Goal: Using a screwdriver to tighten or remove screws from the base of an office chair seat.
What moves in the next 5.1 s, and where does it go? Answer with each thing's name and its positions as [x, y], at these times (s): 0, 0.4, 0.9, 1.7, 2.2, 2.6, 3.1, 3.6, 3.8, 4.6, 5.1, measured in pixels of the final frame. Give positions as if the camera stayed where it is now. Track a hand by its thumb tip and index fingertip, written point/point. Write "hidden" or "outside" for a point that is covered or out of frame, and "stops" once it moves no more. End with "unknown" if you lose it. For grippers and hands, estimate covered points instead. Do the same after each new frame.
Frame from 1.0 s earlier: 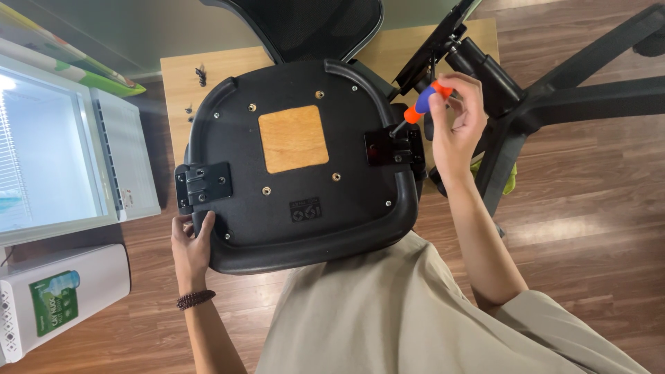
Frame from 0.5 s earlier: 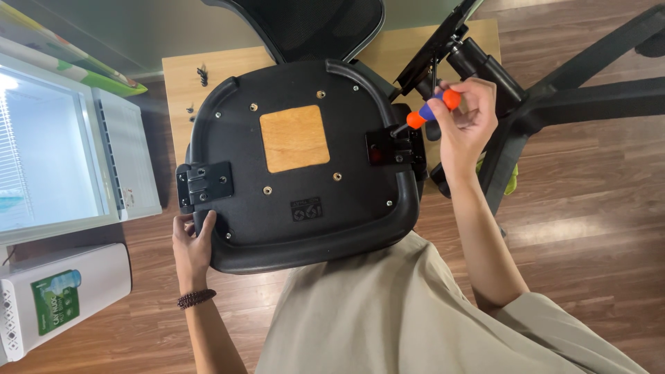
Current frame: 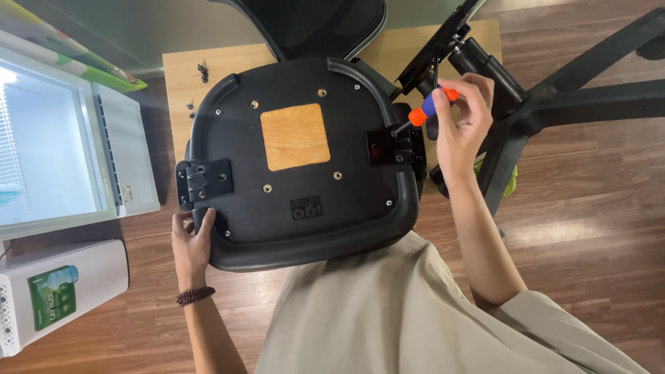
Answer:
orange and blue screwdriver: [427, 108] [425, 104] [418, 110] [413, 112] [413, 115] [420, 116] [420, 115] [418, 115] [420, 111] stops
right hand: [437, 92]/[440, 84] [433, 91]/[441, 70] [425, 98]/[428, 84] [421, 103]/[422, 86] [416, 111]/[427, 97] [424, 109]/[439, 94] [423, 111]/[435, 98] [418, 111]/[431, 97] [431, 104]/[435, 84] [423, 108]/[442, 94] [432, 102]/[441, 88]

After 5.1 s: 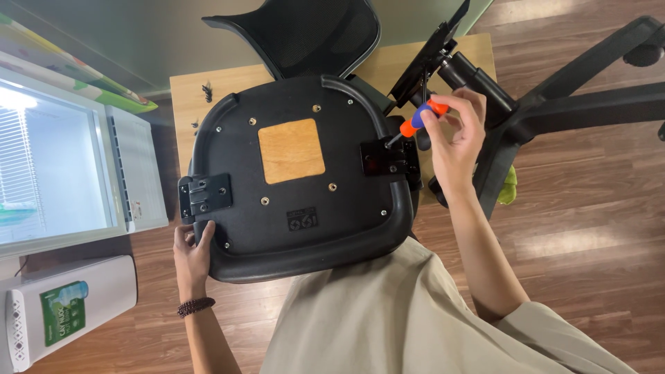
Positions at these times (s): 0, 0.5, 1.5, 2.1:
right hand: [424, 113]/[432, 100] [426, 113]/[432, 96] [430, 110]/[439, 83] [441, 108]/[450, 80]

